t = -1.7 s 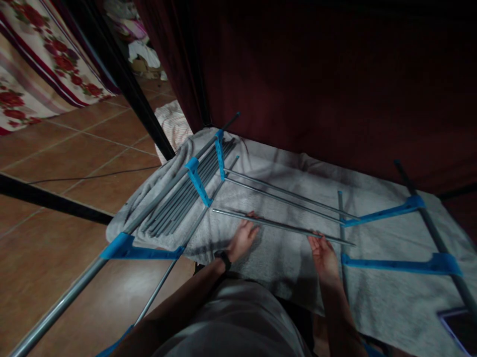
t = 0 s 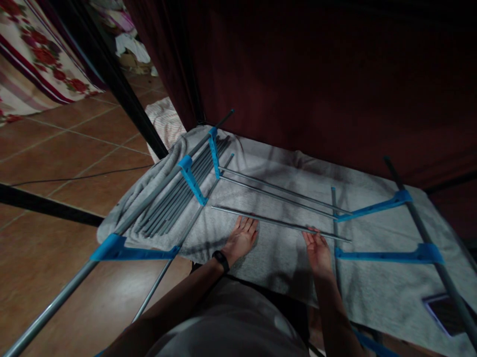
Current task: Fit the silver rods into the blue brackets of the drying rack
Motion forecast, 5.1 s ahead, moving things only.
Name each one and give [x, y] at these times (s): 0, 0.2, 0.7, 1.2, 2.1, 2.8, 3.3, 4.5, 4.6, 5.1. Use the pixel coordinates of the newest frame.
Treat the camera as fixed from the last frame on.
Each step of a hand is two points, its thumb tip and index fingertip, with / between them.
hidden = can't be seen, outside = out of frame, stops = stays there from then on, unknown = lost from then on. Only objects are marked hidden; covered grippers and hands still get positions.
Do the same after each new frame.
silver metal rod: [274, 221] [274, 222] [273, 222] [267, 221] [267, 221] [265, 220] [264, 220] [266, 225] [266, 226] [250, 220]
left hand: [255, 233]/[259, 222] [254, 232]/[258, 224] [226, 208]/[222, 213] [210, 212]/[204, 218] [236, 213]/[231, 219] [254, 217]/[249, 218] [264, 231]/[263, 233] [248, 229]/[259, 224] [248, 229]/[259, 224] [234, 225]/[245, 218]
right hand: [315, 232]/[317, 235] [315, 232]/[317, 234] [316, 232]/[316, 232] [323, 228]/[325, 229] [325, 230]/[326, 232] [320, 230]/[323, 232] [321, 232]/[325, 236] [321, 230]/[322, 231] stops

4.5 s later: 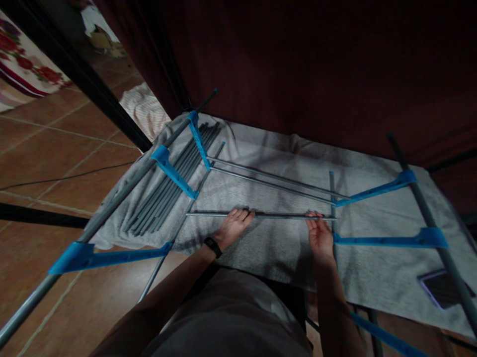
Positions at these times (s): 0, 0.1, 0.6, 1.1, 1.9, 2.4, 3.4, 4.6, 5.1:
silver metal rod: [261, 215] [261, 216] [245, 211] [243, 211] [243, 211] [245, 212] [251, 212] [248, 212] [245, 213]
left hand: [242, 220]/[254, 214] [242, 220]/[254, 214] [228, 217]/[240, 209] [227, 217]/[237, 209] [227, 216]/[235, 209] [228, 215]/[234, 212] [223, 215]/[230, 209] [225, 216]/[233, 211] [226, 219]/[236, 212]

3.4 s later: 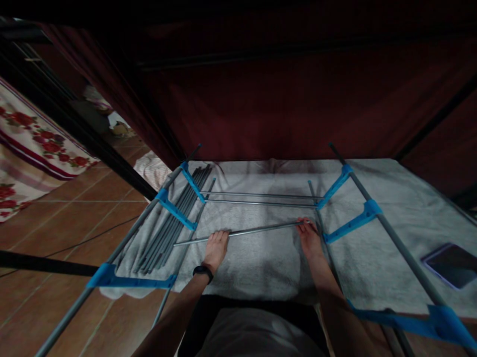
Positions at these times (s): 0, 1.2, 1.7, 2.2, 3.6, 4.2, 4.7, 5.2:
silver metal rod: [246, 232] [244, 233] [241, 234] [245, 234] [237, 237] [234, 228] [234, 216] [237, 169]
left hand: [222, 240]/[228, 235] [224, 242]/[231, 236] [225, 244]/[234, 236] [202, 243]/[209, 238] [198, 238]/[196, 241] [229, 226]/[230, 227] [249, 217]/[253, 219] [240, 202]/[244, 202]
right hand: [304, 221]/[307, 224] [303, 221]/[308, 222] [305, 222]/[308, 223] [313, 223]/[317, 224] [300, 222]/[305, 222] [298, 229]/[299, 227] [298, 226]/[300, 223] [266, 231]/[267, 229]

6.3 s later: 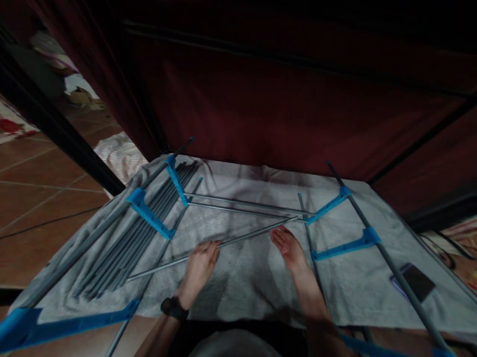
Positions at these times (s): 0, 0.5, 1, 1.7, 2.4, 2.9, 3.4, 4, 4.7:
silver metal rod: [222, 244] [220, 249] [231, 250] [243, 245] [241, 243] [236, 244] [231, 244] [238, 241] [253, 235]
left hand: [216, 249]/[222, 246] [213, 253]/[221, 250] [198, 262]/[210, 254] [197, 258]/[206, 249] [173, 251]/[169, 249] [168, 251]/[162, 253] unknown
right hand: [279, 232]/[282, 230] [287, 234]/[292, 237] [296, 235]/[302, 242] [300, 235]/[307, 237] [300, 237]/[307, 236] [301, 234]/[307, 234] [301, 231]/[304, 234] [302, 232]/[304, 235] [301, 236]/[304, 238]

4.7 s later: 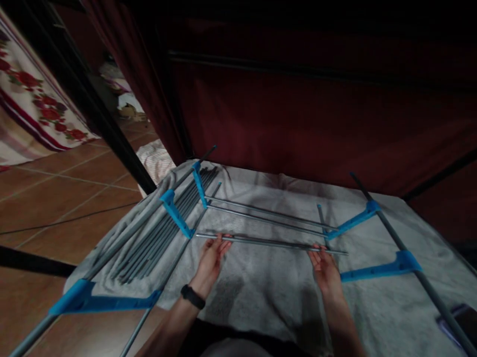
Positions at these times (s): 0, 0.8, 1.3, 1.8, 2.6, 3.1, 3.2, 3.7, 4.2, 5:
silver metal rod: [268, 243] [258, 237] [255, 237] [258, 237] [256, 234] [258, 235] [262, 235] [269, 240] [271, 241] [272, 239]
left hand: [222, 236]/[218, 239] [227, 223]/[225, 227] [226, 224]/[225, 229] [225, 224]/[224, 229] [229, 225]/[223, 228] [227, 227]/[222, 229] [223, 226]/[221, 228] [225, 224]/[222, 228] [218, 227]/[211, 222] [217, 232]/[215, 221]

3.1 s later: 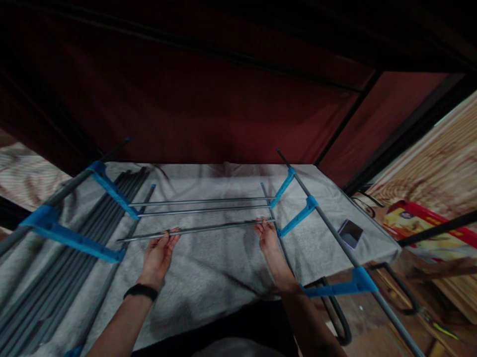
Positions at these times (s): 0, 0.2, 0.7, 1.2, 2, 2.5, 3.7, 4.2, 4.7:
silver metal rod: [209, 228] [213, 227] [221, 229] [224, 229] [225, 227] [225, 229] [223, 229] [209, 228] [216, 227]
left hand: [172, 232]/[165, 237] [166, 233]/[163, 236] [168, 230]/[165, 236] [159, 237]/[149, 235] [160, 243]/[154, 232] [177, 245]/[185, 234] [174, 246]/[181, 234] [165, 241]/[167, 233] unknown
right hand: [263, 216]/[266, 223] [267, 215]/[271, 224] [264, 223]/[266, 224] [266, 225]/[268, 224] unknown

